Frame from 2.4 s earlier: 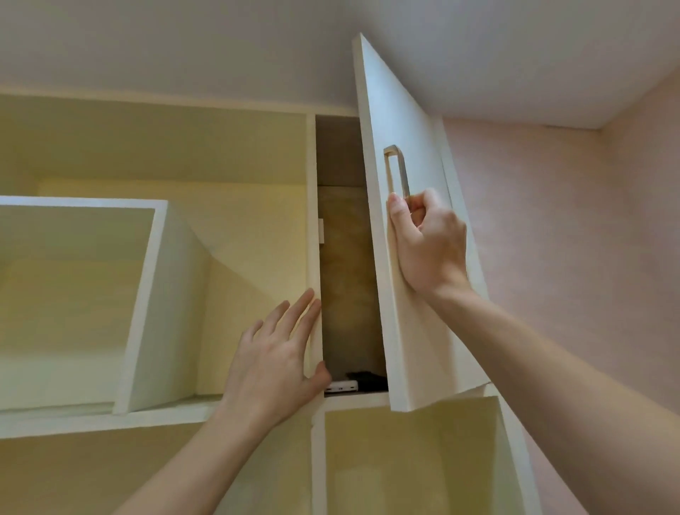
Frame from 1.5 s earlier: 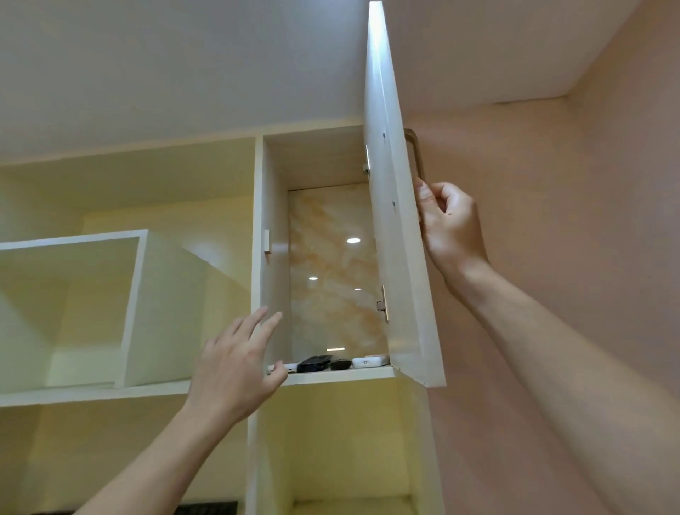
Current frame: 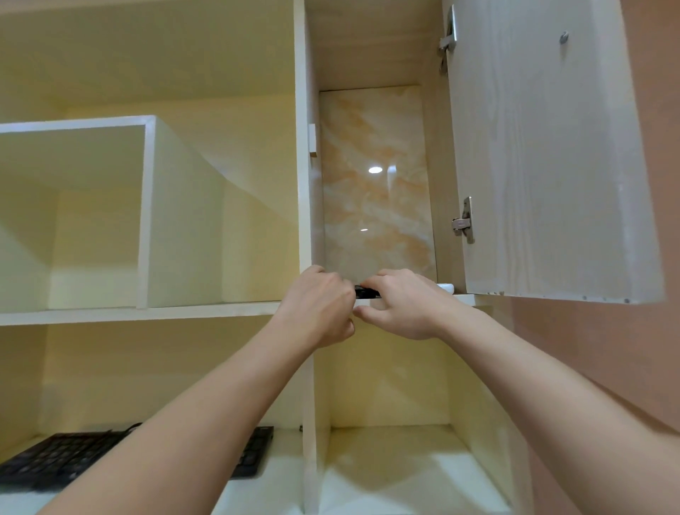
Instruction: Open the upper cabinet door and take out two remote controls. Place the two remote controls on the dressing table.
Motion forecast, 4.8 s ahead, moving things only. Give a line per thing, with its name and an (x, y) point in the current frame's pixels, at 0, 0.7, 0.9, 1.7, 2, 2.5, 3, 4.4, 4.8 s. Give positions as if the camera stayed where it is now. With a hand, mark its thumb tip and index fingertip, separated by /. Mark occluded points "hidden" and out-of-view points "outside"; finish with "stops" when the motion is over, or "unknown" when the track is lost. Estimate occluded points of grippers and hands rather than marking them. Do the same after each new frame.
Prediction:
white and orange remote with logo: hidden (353, 292) (351, 292) (350, 315) (337, 479) outside outside hidden hidden
long black remote with many buttons: (365, 291) (385, 291) (384, 290) (393, 307) (422, 498) outside outside hidden hidden
left hand: (351, 310)/(339, 300) (358, 300)/(356, 283) (334, 277)/(326, 290) (349, 334)/(323, 313) outside/(357, 482) outside outside unknown
right hand: (355, 306)/(373, 305) (375, 306)/(376, 284) (408, 260)/(409, 266) (397, 328)/(396, 315) outside outside outside unknown

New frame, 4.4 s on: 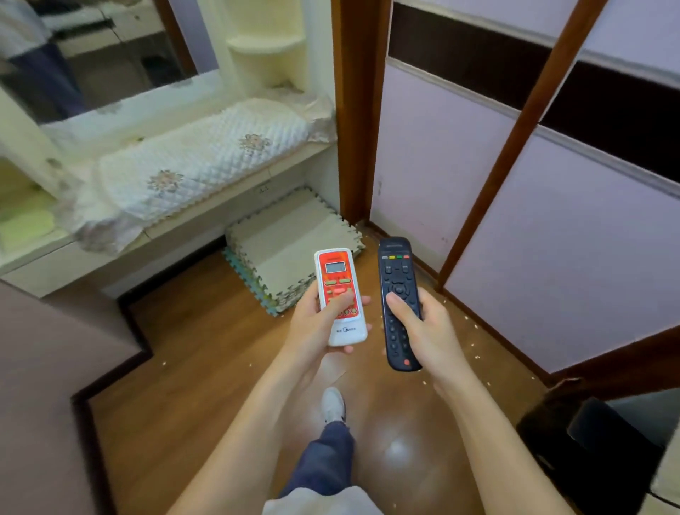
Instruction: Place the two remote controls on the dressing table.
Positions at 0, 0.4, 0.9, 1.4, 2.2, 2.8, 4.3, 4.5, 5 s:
white and orange remote with logo: (340, 296) (306, 188) (298, 140) (322, 86) (281, 90) (278, 110) (281, 119) stops
long black remote with many buttons: (401, 304) (345, 178) (334, 136) (351, 75) (305, 77) (303, 97) (298, 103) stops
left hand: (354, 291)/(350, 281) (312, 173)/(312, 171) (301, 124)/(302, 125) (328, 70)/(327, 72) (281, 75)/(283, 80) (276, 100)/(278, 106) (288, 84)/(277, 82) (290, 79)/(278, 77) (256, 105)/(240, 109)
right hand: (390, 296)/(387, 290) (337, 172)/(334, 169) (326, 130)/(325, 130) (344, 70)/(342, 67) (300, 75)/(297, 74) (300, 95)/(301, 99) (300, 78)/(297, 76) (303, 77)/(300, 74) (272, 104)/(263, 97)

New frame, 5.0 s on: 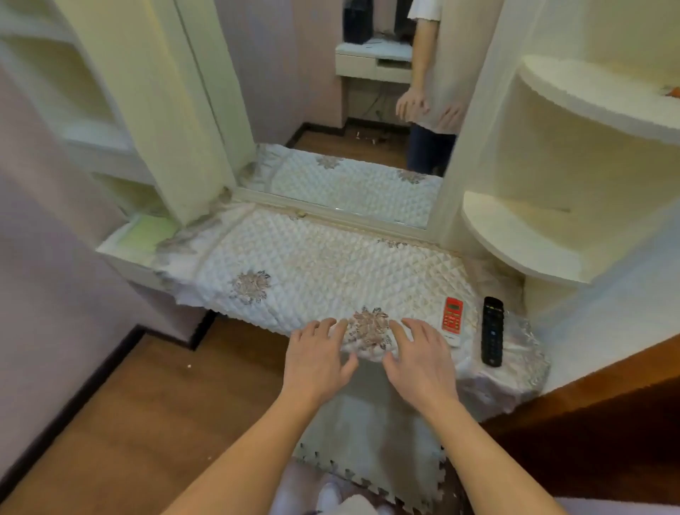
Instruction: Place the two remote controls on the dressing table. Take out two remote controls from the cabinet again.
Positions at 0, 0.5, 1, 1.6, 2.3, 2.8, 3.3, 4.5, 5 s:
left hand: (355, 352)/(343, 324) (194, 427)/(165, 408) outside outside unknown
right hand: (390, 360)/(395, 332) (225, 408)/(216, 378) outside outside unknown

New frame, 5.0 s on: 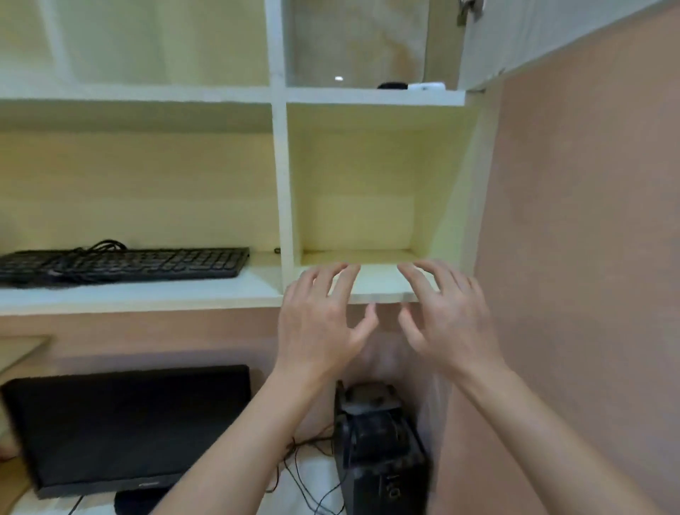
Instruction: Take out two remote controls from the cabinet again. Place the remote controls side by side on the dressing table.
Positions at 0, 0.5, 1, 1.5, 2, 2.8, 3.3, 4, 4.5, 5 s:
slim black remote with colored square buttons: (392, 86) (392, 86) (392, 86) (378, 82) (370, 77) (383, 84) (367, 139) (334, 452) (262, 473) outside
white and orange remote: (427, 86) (420, 83) (414, 80) (407, 77) (405, 75) (408, 75) (427, 136) (393, 447) (306, 465) outside
left hand: (368, 305)/(350, 270) (372, 110)/(352, 73) (398, 84)/(390, 64) (387, 89)/(384, 82) (376, 86)/(377, 80) (378, 66)/(393, 68) (383, 178)/(348, 97) (349, 451)/(340, 437) (273, 469)/(265, 453) outside
right hand: (409, 306)/(408, 271) (415, 131)/(420, 77) (399, 89)/(414, 64) (396, 84)/(410, 80) (405, 87)/(414, 78) (419, 63)/(411, 68) (421, 155)/(422, 141) (376, 448)/(386, 440) (292, 468)/(301, 456) outside

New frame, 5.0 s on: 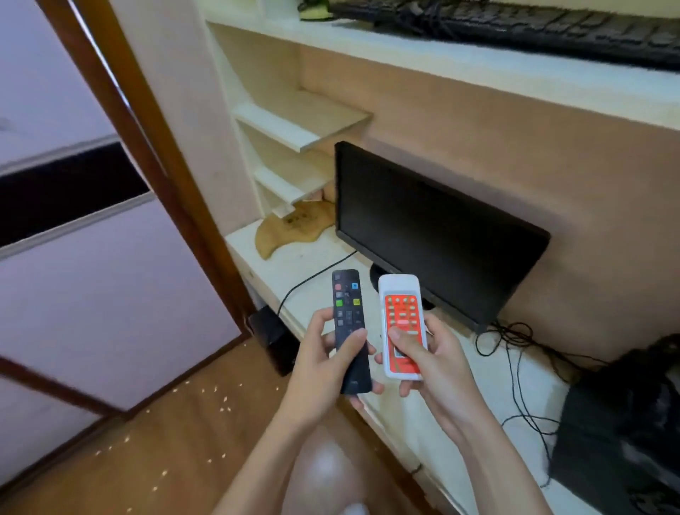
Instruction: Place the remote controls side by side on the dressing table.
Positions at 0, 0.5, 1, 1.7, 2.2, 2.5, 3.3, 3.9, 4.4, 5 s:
slim black remote with colored square buttons: (352, 331) outside outside hidden hidden hidden hidden outside outside hidden
white and orange remote: (403, 326) (136, 510) outside hidden hidden hidden hidden outside outside hidden
left hand: (365, 331)/(352, 315) outside outside unknown
right hand: (389, 331)/(394, 315) outside/(138, 476) outside unknown

